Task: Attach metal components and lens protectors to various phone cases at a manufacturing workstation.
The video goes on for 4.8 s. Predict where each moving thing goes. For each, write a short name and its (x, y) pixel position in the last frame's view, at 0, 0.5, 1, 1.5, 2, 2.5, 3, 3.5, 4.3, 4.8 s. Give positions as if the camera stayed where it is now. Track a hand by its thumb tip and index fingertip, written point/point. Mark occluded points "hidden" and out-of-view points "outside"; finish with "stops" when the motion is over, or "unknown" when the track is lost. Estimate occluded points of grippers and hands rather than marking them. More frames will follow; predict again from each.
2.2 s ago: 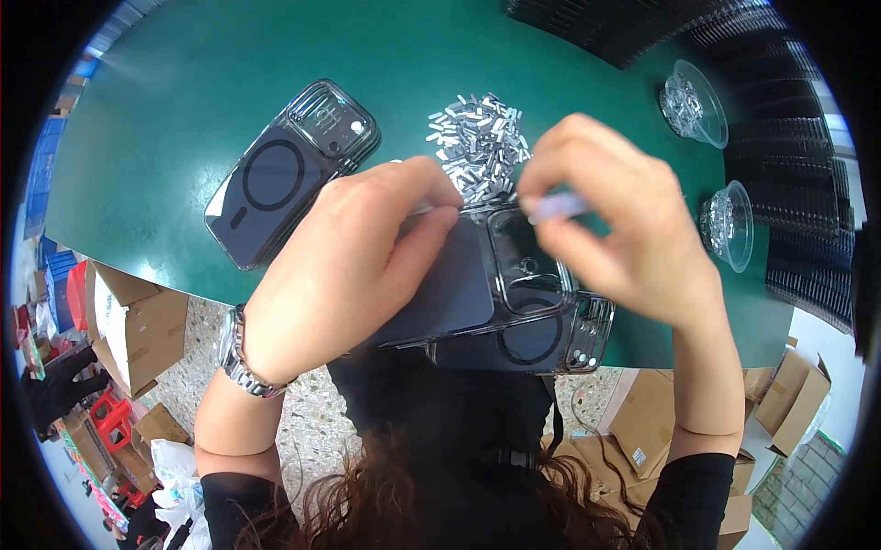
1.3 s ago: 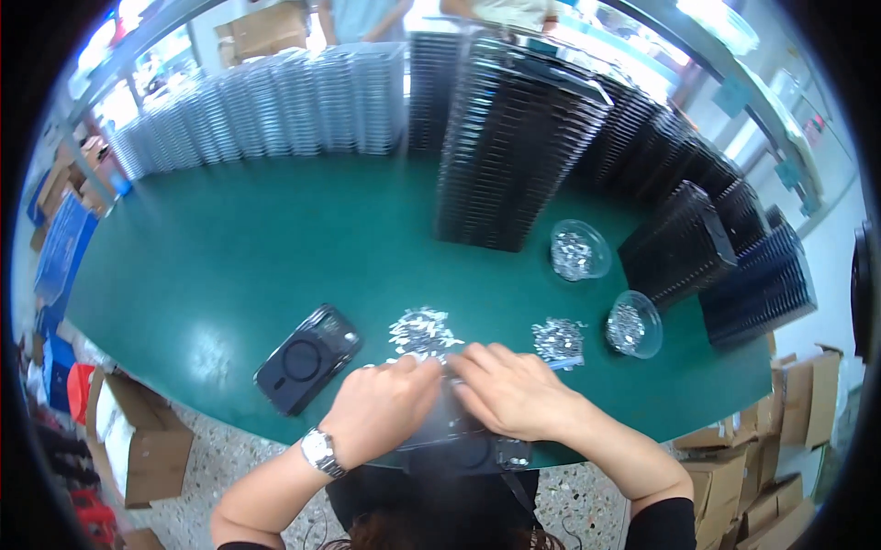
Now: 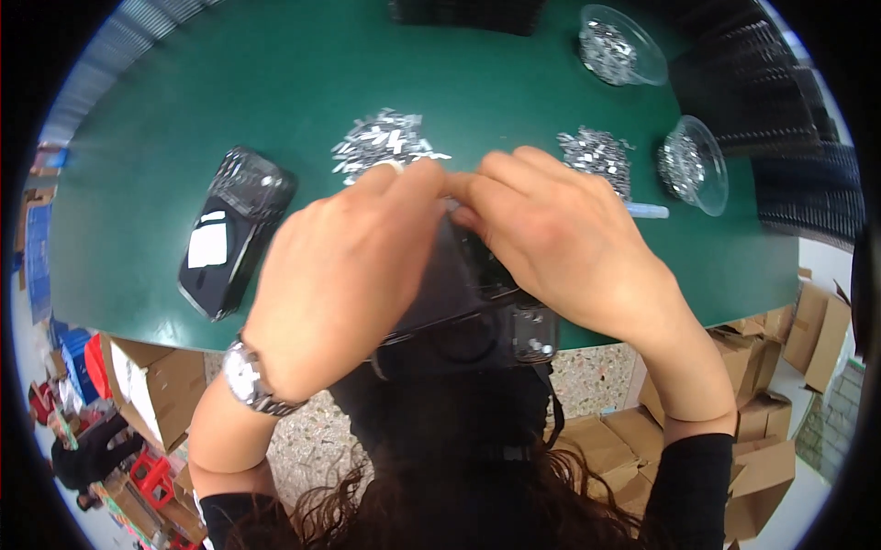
clear dark phone case with ring: (447, 275) (388, 157) (437, 238) (442, 274) (447, 297) (452, 291) (459, 288) (456, 280) (467, 303) (434, 289)
pale blue pen-like tool: (636, 210) (643, 243) (619, 216) (612, 195) (555, 195) (519, 207) (576, 210) (583, 213) (603, 255) (639, 247)
left hand: (416, 207)/(421, 193) (381, 111)/(394, 99) (422, 174)/(446, 168) (434, 206)/(451, 195) (447, 223)/(447, 216) (450, 223)/(444, 216) (457, 223)/(452, 212) (448, 219)/(447, 208) (478, 252)/(468, 237) (433, 353)/(435, 242)
right hand: (478, 216)/(468, 190) (603, 229)/(588, 196) (600, 209)/(595, 199) (588, 196)/(592, 191) (519, 233)/(494, 206) (516, 217)/(499, 197) (516, 230)/(495, 187) (505, 231)/(496, 200) (532, 266)/(501, 220) (550, 249)/(542, 196)

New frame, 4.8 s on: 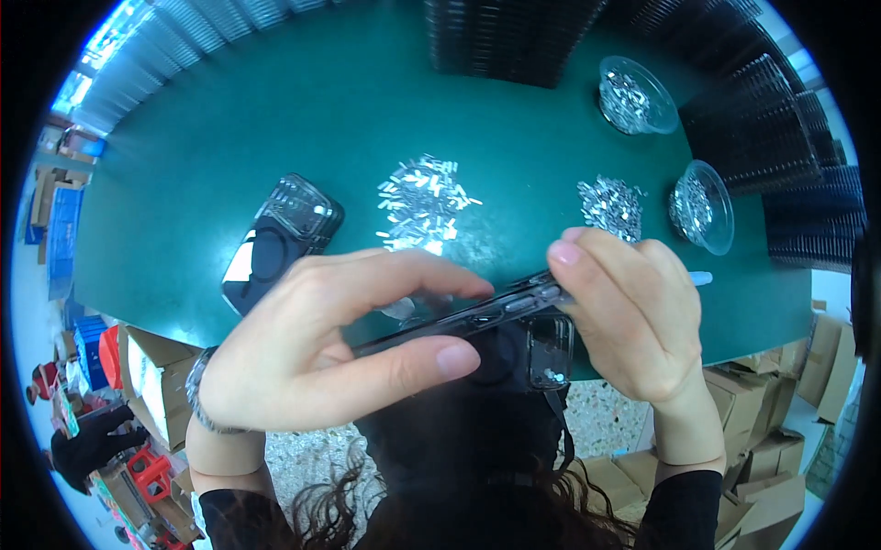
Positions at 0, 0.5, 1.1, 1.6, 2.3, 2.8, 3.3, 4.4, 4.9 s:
clear dark phone case with ring: (465, 316) (268, 230) (265, 252) stops
clear dark phone case with ring: (502, 355) (502, 355) (502, 355) (488, 358) (471, 374) (350, 321) (432, 313) (450, 304) (464, 315)
pale blue pen-like tool: (640, 285) (579, 237) (579, 241) (509, 241) (498, 217) (519, 241) (564, 197) (520, 239) (581, 270)
left hand: (463, 366)/(468, 276) (283, 269)/(230, 196) (391, 376)/(380, 310) (486, 404)/(515, 328) (436, 422)/(463, 354) (279, 309)/(268, 270) (430, 261)/(435, 250) (462, 255)/(462, 243) (470, 268)/(473, 258)
right hand: (566, 287)/(558, 242) (536, 225)/(529, 200) (529, 230)/(525, 207) (456, 251)/(453, 241) (483, 227)/(482, 212) (468, 251)/(461, 243) (534, 217)/(532, 205) (501, 258)/(498, 235) (515, 279)/(508, 237)

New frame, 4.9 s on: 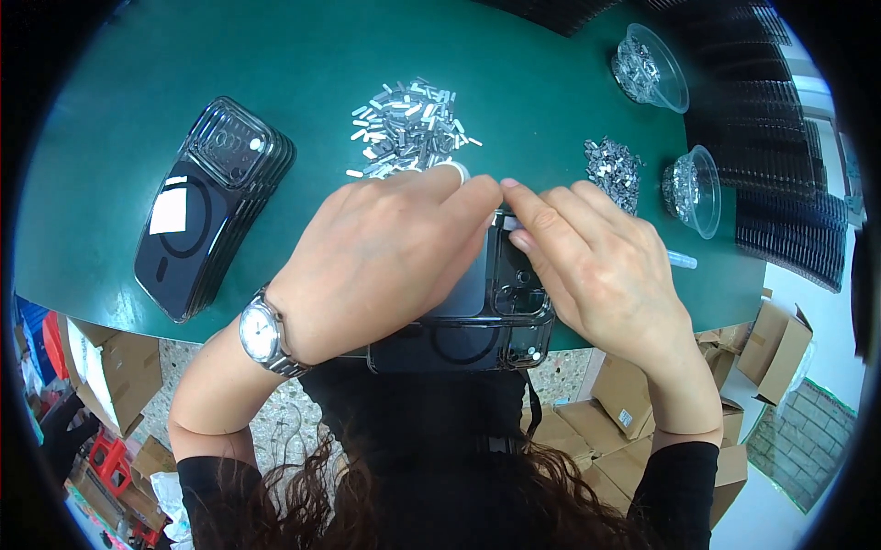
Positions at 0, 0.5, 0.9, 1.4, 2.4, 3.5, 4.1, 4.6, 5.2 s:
clear dark phone case with ring: (461, 282) (469, 269) (490, 285) (455, 291) (450, 304) (464, 291) (478, 239) (191, 200) (172, 213)
clear dark phone case with ring: (461, 344) (461, 344) (461, 344) (461, 344) (461, 344) (461, 344) (461, 344) (461, 344) (475, 329)
pale blue pen-like tool: (599, 242) (590, 241) (626, 249) (613, 223) (532, 243) (588, 248) (607, 194) (562, 210) (555, 202)
left hand: (467, 224)/(472, 212) (442, 221)/(457, 204) (466, 226)/(490, 208) (454, 237)/(459, 229) (465, 244)/(463, 233) (460, 239)/(463, 224) (410, 312)/(386, 183) (217, 263)/(145, 156) (459, 393)/(489, 322)
right hand: (519, 241)/(517, 192) (497, 239)/(495, 201) (605, 233)/(605, 200) (589, 218)/(590, 212) (513, 251)/(519, 237) (511, 241)/(513, 216) (549, 188)/(567, 134) (510, 189)/(505, 164) (506, 183)/(503, 164)

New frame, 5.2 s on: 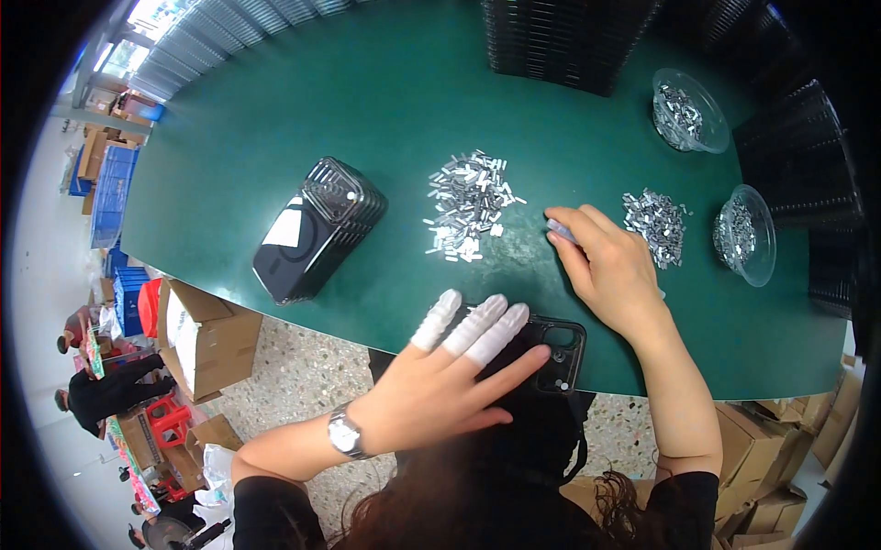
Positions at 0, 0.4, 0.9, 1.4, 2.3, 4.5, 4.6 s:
clear dark phone case with ring: (509, 352) (507, 352) (413, 273) (455, 275) (496, 297) (503, 318) (503, 317)
pale blue pen-like tool: (599, 254) (559, 212) (584, 221) (579, 210) (571, 243) (678, 279) (678, 282)
left hand: (497, 414)/(527, 351) (501, 397)/(538, 322) (356, 233)/(364, 198) (446, 225)/(453, 219) (520, 256)/(508, 249) (523, 303)/(527, 296) (522, 303)/(527, 296)
right hand: (555, 237)/(555, 221) (535, 209)/(540, 206) (563, 223)/(565, 213) (566, 218)/(573, 211) (546, 252)/(553, 241) (658, 274)/(663, 273) (656, 275)/(662, 275)

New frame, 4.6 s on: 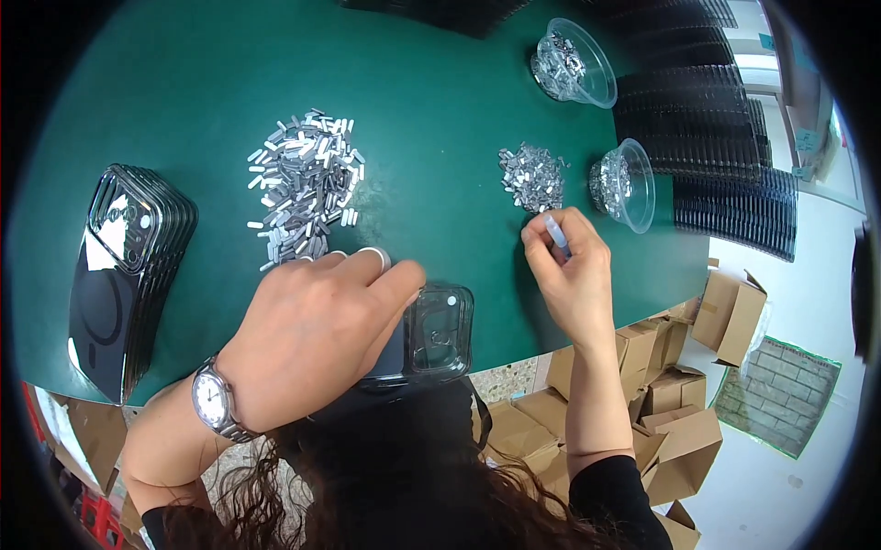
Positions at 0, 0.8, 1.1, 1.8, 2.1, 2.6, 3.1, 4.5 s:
clear dark phone case with ring: (385, 337) (393, 340) (388, 345) (388, 347) (383, 341) (392, 344) (108, 233) (104, 287)
clear dark phone case with ring: (376, 381) (376, 381) (376, 381) (376, 381) (376, 381) (376, 381) (376, 381) (392, 311)
pale blue pen-like tool: (557, 235) (530, 320) (501, 300) (511, 294) (506, 300) (543, 297) (475, 226) (571, 261)
left hand: (393, 300)/(396, 290) (400, 291)/(398, 281) (402, 289)/(395, 282) (408, 298)/(393, 286) (400, 296)/(389, 286) (391, 379)/(421, 303) (154, 311)/(78, 179) (371, 360)/(406, 295)
right hand: (532, 231)/(537, 229) (482, 292)/(489, 283) (445, 284)/(447, 278) (441, 305)/(437, 249) (434, 295)/(437, 272) (456, 300)/(474, 261) (430, 223)/(422, 192) (561, 249)/(558, 225)

